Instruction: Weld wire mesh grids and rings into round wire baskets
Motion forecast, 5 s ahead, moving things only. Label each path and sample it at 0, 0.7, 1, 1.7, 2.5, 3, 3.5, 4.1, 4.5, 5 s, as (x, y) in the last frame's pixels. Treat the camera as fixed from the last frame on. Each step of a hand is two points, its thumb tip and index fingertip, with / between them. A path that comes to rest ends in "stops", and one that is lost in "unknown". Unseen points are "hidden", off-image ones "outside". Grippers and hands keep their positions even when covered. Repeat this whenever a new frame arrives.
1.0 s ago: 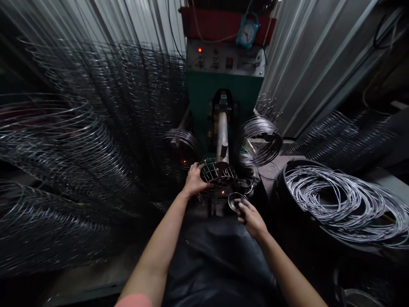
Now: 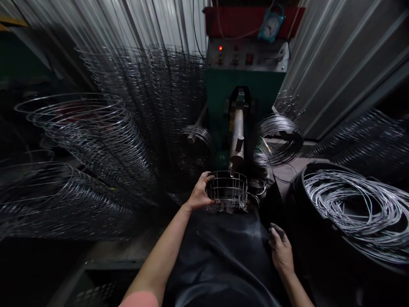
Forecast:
round wire basket: (227, 191) (229, 196) (229, 196) (230, 194) (230, 181) (226, 178) (227, 176) (223, 187) (220, 190) (224, 198)
left hand: (218, 201)/(213, 177) (220, 206)/(222, 180) (219, 205)/(221, 180) (222, 198)/(222, 175) (225, 183)/(220, 163) (224, 182)/(221, 161) (218, 194)/(205, 165) unknown
right hand: (270, 231)/(268, 227) (234, 202)/(227, 198) (232, 209)/(226, 201) (235, 199)/(228, 194) (251, 214)/(249, 212) (262, 221)/(261, 218) (258, 241)/(256, 237) (225, 200)/(219, 200) (224, 194)/(217, 194) (230, 208)/(225, 202)

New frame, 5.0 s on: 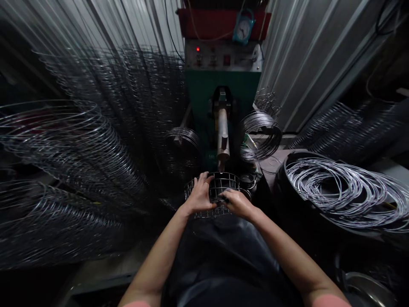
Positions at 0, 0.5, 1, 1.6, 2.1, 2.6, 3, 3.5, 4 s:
round wire basket: (216, 194) (217, 189) (218, 181) (217, 178) (215, 174) (208, 176) (215, 184) (220, 189) (222, 188)
left hand: (215, 203)/(215, 177) (215, 198)/(215, 172) (216, 187)/(214, 167) (219, 176)/(214, 159) (204, 187)/(194, 166) (201, 187)/(193, 166) (204, 192)/(200, 170) (213, 197)/(212, 175) (214, 197)/(213, 175)
right hand: (223, 202)/(217, 198) (222, 193)/(218, 192) (223, 185)/(218, 184) (246, 191)/(243, 188) (251, 212)/(250, 210) (242, 221)/(240, 218) (222, 197)/(219, 194) (223, 195)/(217, 191) (226, 197)/(219, 194)

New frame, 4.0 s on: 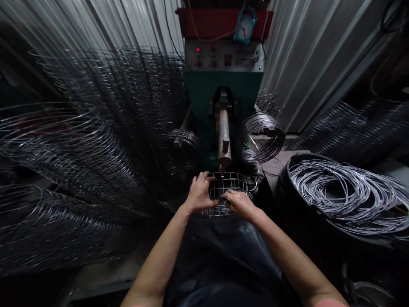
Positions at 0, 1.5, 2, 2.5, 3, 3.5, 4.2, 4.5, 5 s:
round wire basket: (224, 193) (220, 179) (218, 180) (222, 191) (224, 194) (222, 192) (221, 178) (218, 176) (213, 179)
left hand: (215, 202)/(214, 178) (216, 181)/(209, 160) (206, 188)/(197, 168) (214, 197)/(213, 175) (216, 200)/(214, 177) (217, 195)/(214, 174) (218, 179)/(212, 162) (209, 191)/(198, 166) (204, 191)/(198, 170)
right hand: (228, 202)/(220, 198) (262, 217)/(260, 213) (250, 223)/(245, 216) (223, 192)/(219, 190) (225, 200)/(218, 197) (225, 195)/(219, 192) (251, 208)/(248, 206) (258, 217)/(255, 216) (244, 220)/(240, 216)

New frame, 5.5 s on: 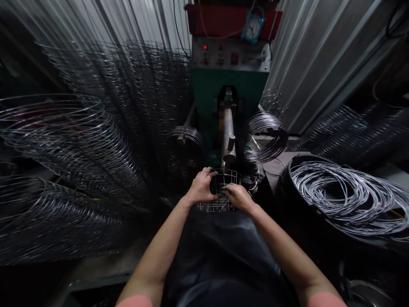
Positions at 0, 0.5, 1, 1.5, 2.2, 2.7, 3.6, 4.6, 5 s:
round wire basket: (219, 189) (222, 191) (221, 192) (221, 186) (222, 179) (221, 179) (224, 193) (220, 189) (219, 196)
left hand: (215, 196)/(217, 172) (216, 197)/(218, 174) (217, 195)/(219, 173) (219, 184)/(219, 166) (219, 176)/(218, 160) (220, 177)/(218, 160) (220, 194)/(218, 166) (217, 168)/(218, 166) (210, 184)/(213, 186)
right hand: (224, 191)/(219, 189) (224, 197)/(220, 195) (223, 193)/(220, 192) (225, 184)/(222, 180) (248, 222)/(242, 221) (252, 219)/(246, 219) (235, 169)/(232, 170) (235, 162)/(234, 166) (232, 173)/(233, 176)

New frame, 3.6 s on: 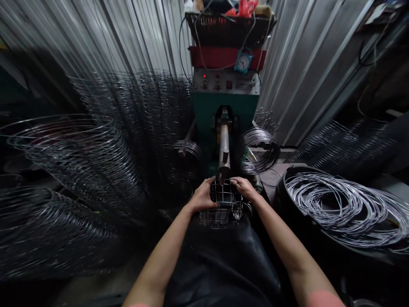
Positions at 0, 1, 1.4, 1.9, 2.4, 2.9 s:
round wire basket: (220, 203) (217, 199) (215, 206) (129, 252) (141, 256) (138, 259)
round wire mesh grid frame: hidden hidden hidden (187, 193) (200, 195) (199, 200)
left hand: (216, 204)/(214, 177) (213, 179)/(214, 177) (206, 194)/(209, 196) (103, 245)/(117, 240) (129, 247)/(135, 244) (162, 273)/(160, 270)
right hand: (231, 180)/(228, 181) (230, 173)/(230, 177) (228, 183)/(229, 187) (196, 187)/(200, 190) (204, 192)/(208, 194) (202, 196)/(206, 198)

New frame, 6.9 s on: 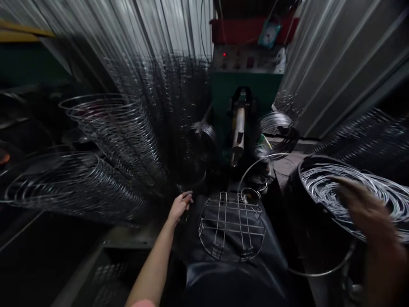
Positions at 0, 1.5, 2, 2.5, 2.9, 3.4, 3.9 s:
thin bent wire rods: hidden hidden hidden hidden hidden (179, 198) (226, 178)
left hand: (193, 194)/(192, 192) (203, 213)/(203, 207) (195, 234)/(202, 214) (199, 249)/(202, 211) (199, 248)/(202, 211) (180, 210)/(173, 192) (184, 196)/(192, 191)

